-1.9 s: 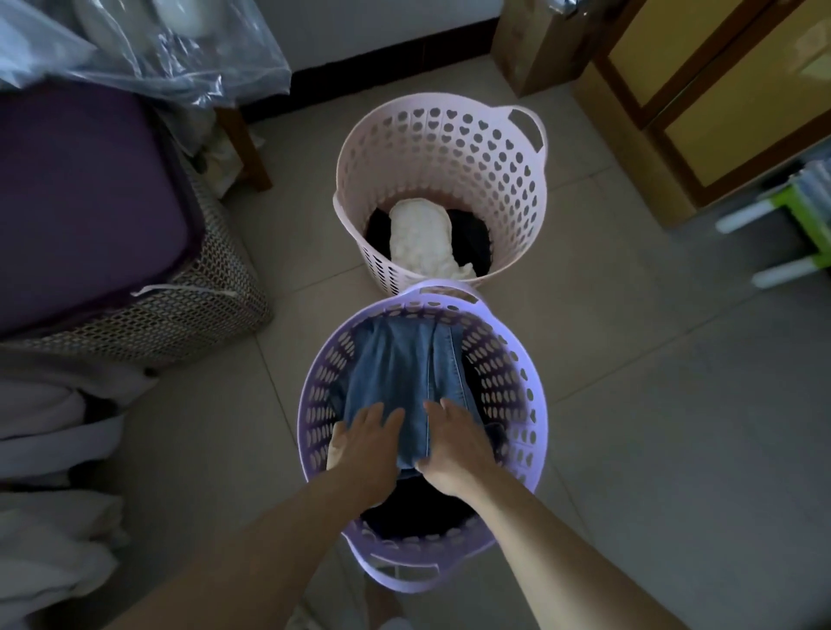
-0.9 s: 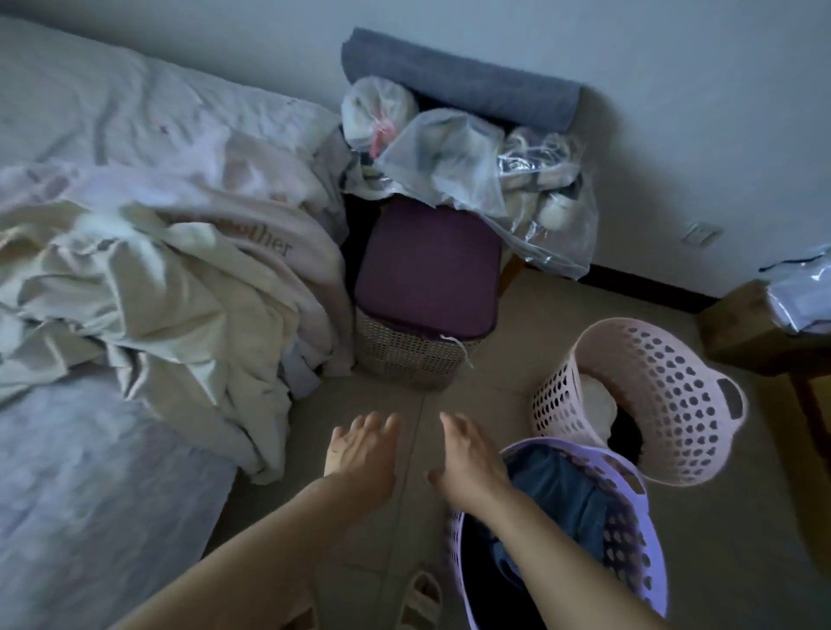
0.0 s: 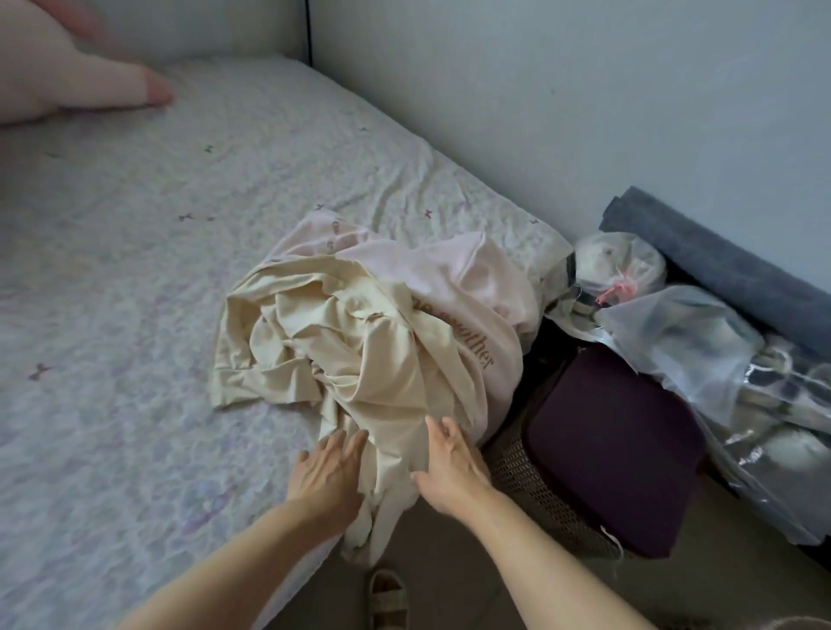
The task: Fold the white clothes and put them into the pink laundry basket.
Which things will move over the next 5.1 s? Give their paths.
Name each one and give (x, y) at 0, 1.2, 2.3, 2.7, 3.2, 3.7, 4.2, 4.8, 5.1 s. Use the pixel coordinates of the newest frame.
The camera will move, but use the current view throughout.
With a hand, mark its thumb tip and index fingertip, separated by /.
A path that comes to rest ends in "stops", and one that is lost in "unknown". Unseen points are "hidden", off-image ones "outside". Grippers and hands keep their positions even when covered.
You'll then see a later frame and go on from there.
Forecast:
cream trousers: (357, 357) (389, 375) (353, 296) (340, 277) (407, 245) (437, 2) outside outside outside
left hand: (365, 482)/(365, 415) (388, 294)/(398, 272) outside/(319, 11) outside outside unknown
right hand: (410, 464)/(429, 405) (475, 236)/(469, 193) (427, 233)/(415, 170) (395, 199)/(396, 172) outside unknown

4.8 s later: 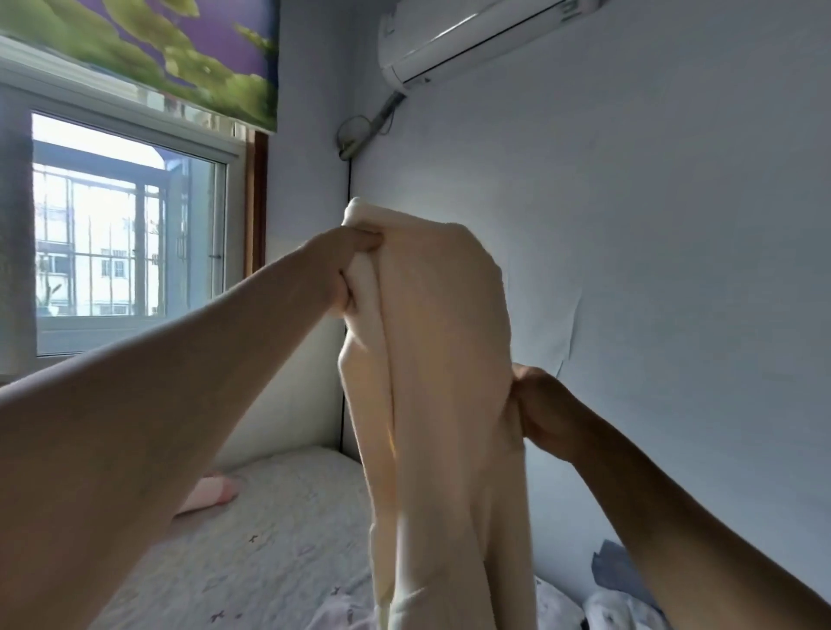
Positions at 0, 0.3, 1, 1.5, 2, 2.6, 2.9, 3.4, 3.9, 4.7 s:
cream trousers: (444, 416) (454, 435) (440, 519) (418, 552) (429, 564) (445, 528) (433, 544) (456, 532) (481, 565) outside
left hand: (391, 241)/(383, 256) (351, 233)/(362, 240) (412, 416)/(417, 417) (380, 394)/(353, 415) (359, 441)/(376, 437) (417, 387)/(442, 384) (424, 366)/(422, 368) (445, 428)/(445, 416) (469, 465)/(459, 485) (483, 493)/(471, 512)
right hand: (492, 383)/(465, 382) (495, 360)/(475, 353) (465, 387)/(467, 378) (478, 403)/(462, 401) (496, 411)/(491, 407) (458, 346)/(444, 372) (458, 361)/(451, 379) (451, 375)/(449, 388) (487, 430)/(499, 436) (484, 608)/(503, 499)

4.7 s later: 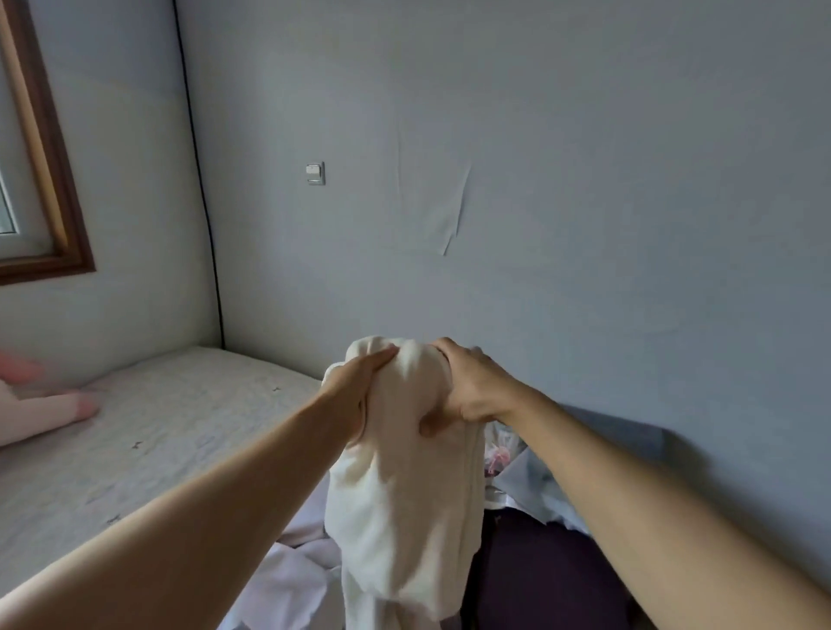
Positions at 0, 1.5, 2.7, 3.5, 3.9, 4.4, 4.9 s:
cream trousers: (405, 474) outside outside outside stops
left hand: (406, 344)/(391, 366) outside outside outside outside/(798, 626) (622, 572)/(610, 542) (471, 560)/(461, 535)
right hand: (415, 434)/(423, 348) outside outside outside outside (646, 579)/(643, 556) (501, 559)/(498, 537)

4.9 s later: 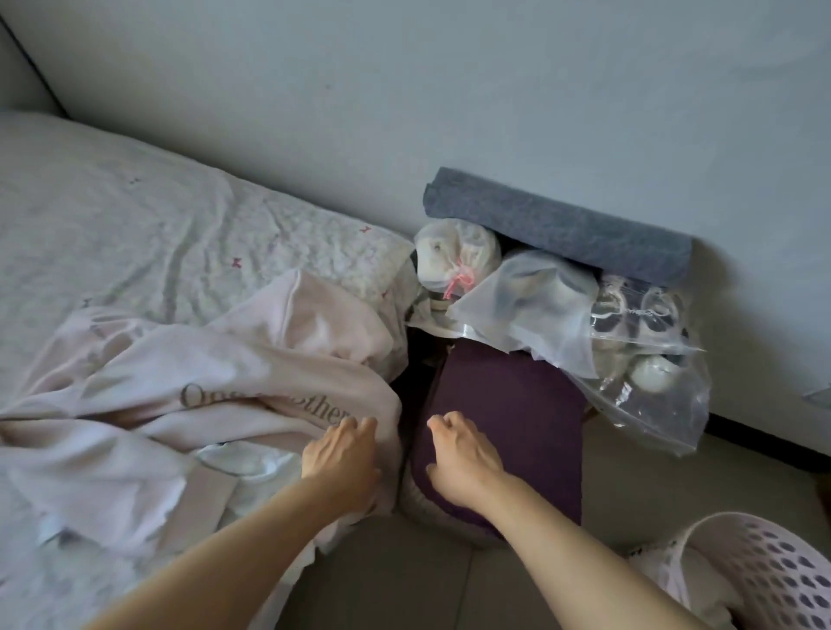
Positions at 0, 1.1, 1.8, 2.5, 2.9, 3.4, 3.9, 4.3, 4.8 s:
white long-sleeved shirt: (253, 474) (249, 496) (216, 461) (120, 379) outside outside outside outside outside
left hand: (382, 461)/(374, 419) (184, 478)/(196, 470) (143, 374)/(151, 370) outside outside unknown
right hand: (429, 457)/(430, 420) (260, 470)/(264, 461) (191, 420)/(193, 402) (97, 189)/(86, 194) outside unknown

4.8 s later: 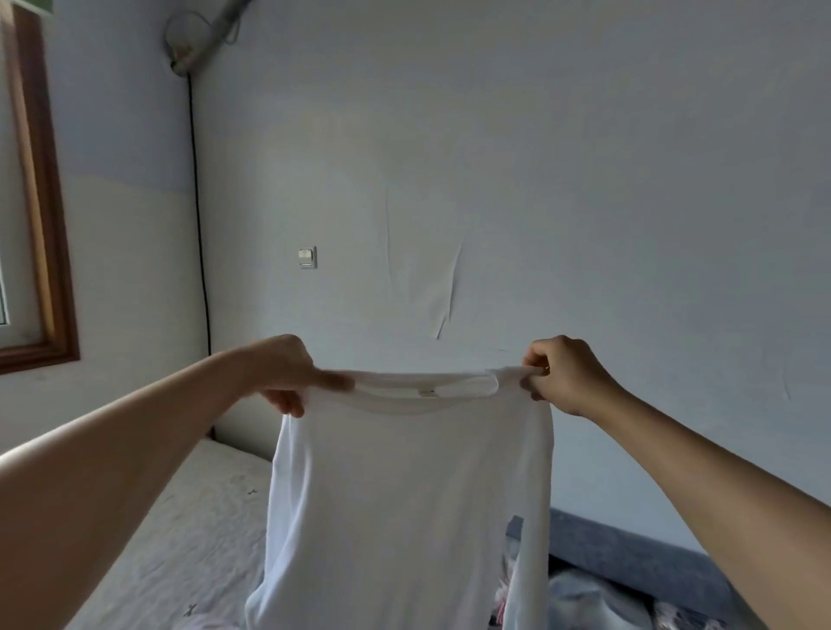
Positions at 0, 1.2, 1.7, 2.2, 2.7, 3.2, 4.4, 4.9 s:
white long-sleeved shirt: (409, 500) (418, 512) (431, 509) (418, 500) (441, 510) (423, 520) (410, 529) (418, 496)
left hand: (345, 387)/(308, 399) (331, 373)/(323, 389) (408, 371)/(417, 381) (433, 375)/(441, 371) (458, 381)/(462, 385) (448, 378)/(420, 394) (407, 440)/(417, 428) (387, 398)/(381, 390)
right hand: (525, 382)/(530, 381) (538, 382)/(551, 398) (455, 363)/(444, 373) (425, 367)/(420, 358) (452, 428)/(443, 403) (483, 441)/(486, 461) (490, 467)/(475, 460) (431, 433)/(405, 402)

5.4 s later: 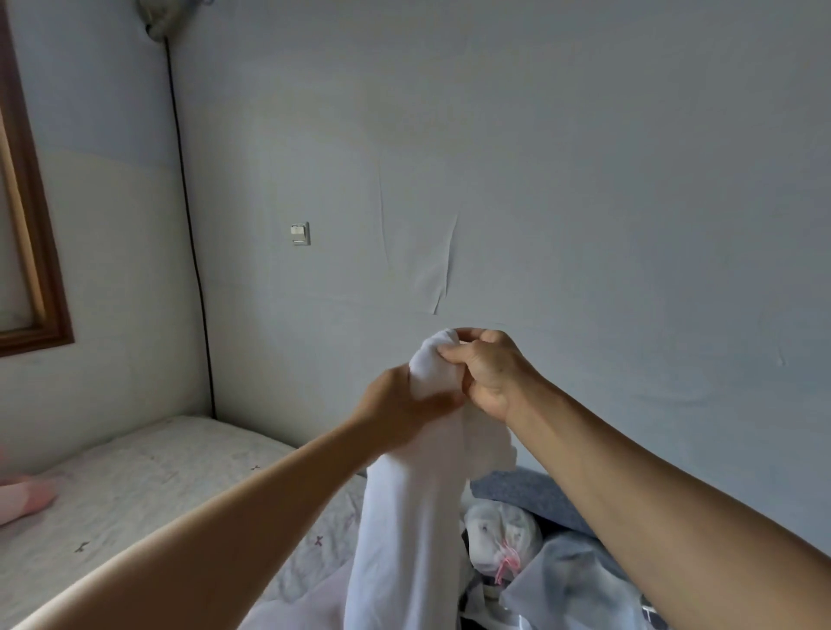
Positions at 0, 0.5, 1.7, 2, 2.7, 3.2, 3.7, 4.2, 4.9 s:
white long-sleeved shirt: (415, 481) (389, 484) (441, 517) (469, 527) outside outside outside outside outside
left hand: (470, 394)/(439, 396) (427, 323)/(430, 323) (464, 460)/(453, 448) (488, 460)/(482, 454) (648, 580)/(635, 554) outside/(774, 559) outside outside outside
right hand: (434, 353)/(435, 340) (415, 428)/(397, 403) (516, 396)/(526, 384) (478, 486)/(488, 437) (684, 517)/(689, 535) outside outside outside outside

